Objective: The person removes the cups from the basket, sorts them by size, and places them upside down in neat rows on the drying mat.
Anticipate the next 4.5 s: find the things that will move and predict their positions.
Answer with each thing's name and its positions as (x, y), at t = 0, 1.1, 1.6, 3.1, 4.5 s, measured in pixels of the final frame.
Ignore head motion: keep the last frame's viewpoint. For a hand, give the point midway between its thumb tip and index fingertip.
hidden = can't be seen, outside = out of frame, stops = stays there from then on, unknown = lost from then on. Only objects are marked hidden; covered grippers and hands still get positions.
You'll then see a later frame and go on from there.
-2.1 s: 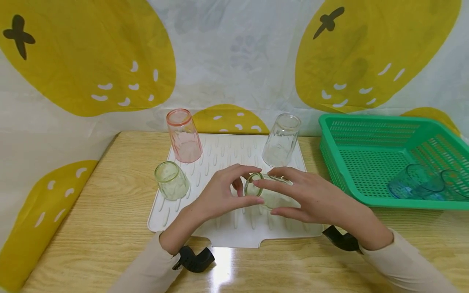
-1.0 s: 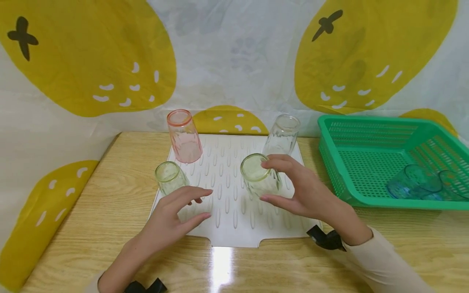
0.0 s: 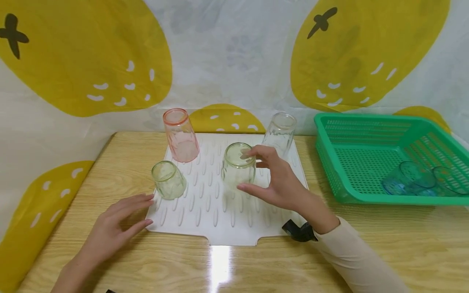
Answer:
small green glass: (239, 167) (212, 159) (207, 164) (204, 180) (204, 181)
right hand: (248, 170) (221, 162) (217, 167) (212, 183) (212, 183)

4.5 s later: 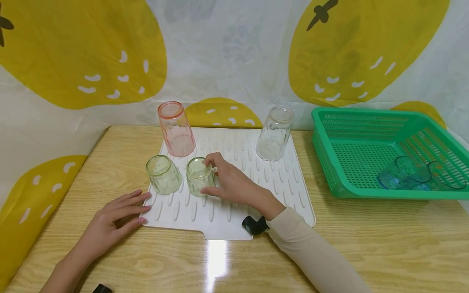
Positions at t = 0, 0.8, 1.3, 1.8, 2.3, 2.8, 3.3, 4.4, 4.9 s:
right hand: (208, 178) (210, 167) (218, 159) (249, 160) (282, 164) (314, 159) (345, 159) (390, 165) (402, 166)

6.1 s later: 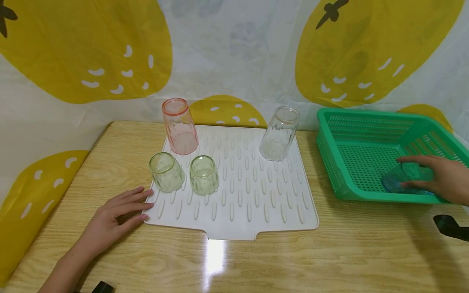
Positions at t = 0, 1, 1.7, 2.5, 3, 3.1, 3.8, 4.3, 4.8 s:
small blue glass: (402, 177) (398, 154) (378, 142) (345, 144) (321, 150) (316, 152) (293, 162) (291, 166) (284, 173)
left hand: (152, 214) (155, 215) (206, 217) (259, 184) (277, 172) (278, 170) (279, 161) (282, 167) (277, 174)
right hand: (408, 174) (417, 145) (401, 137) (371, 144) (346, 151) (341, 153) (316, 165) (313, 170) (301, 177)

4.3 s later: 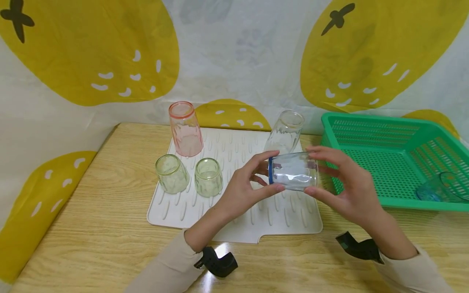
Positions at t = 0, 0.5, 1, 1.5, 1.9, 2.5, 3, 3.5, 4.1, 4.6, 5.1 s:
small blue glass: (294, 171) (287, 177) (277, 185) (274, 189) (275, 189) (279, 183) (280, 176) (276, 171) (268, 167) (261, 164) (252, 166)
left hand: (286, 170) (280, 178) (274, 183) (279, 189) (281, 190) (273, 182) (249, 197) (205, 207) (164, 202) (158, 210) (158, 214)
right hand: (316, 174) (304, 181) (294, 190) (283, 198) (281, 199) (289, 189) (293, 184) (292, 178) (284, 174) (274, 172) (266, 172)

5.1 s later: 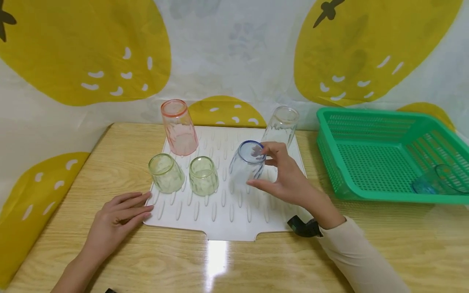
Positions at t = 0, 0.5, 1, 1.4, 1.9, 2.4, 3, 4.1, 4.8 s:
small blue glass: (247, 164) (242, 171) (241, 174) (240, 175) stops
right hand: (262, 169) (254, 176) (253, 179) (251, 180) (250, 179) (250, 179) (250, 178) (249, 178) (251, 170)

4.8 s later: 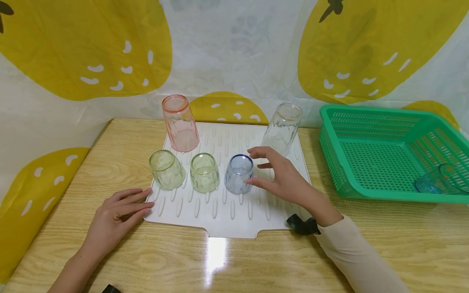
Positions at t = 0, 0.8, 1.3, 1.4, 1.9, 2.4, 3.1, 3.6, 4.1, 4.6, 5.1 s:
right hand: (253, 168) (289, 162) (329, 156) (343, 153) (382, 148) (414, 150) (436, 161) unknown

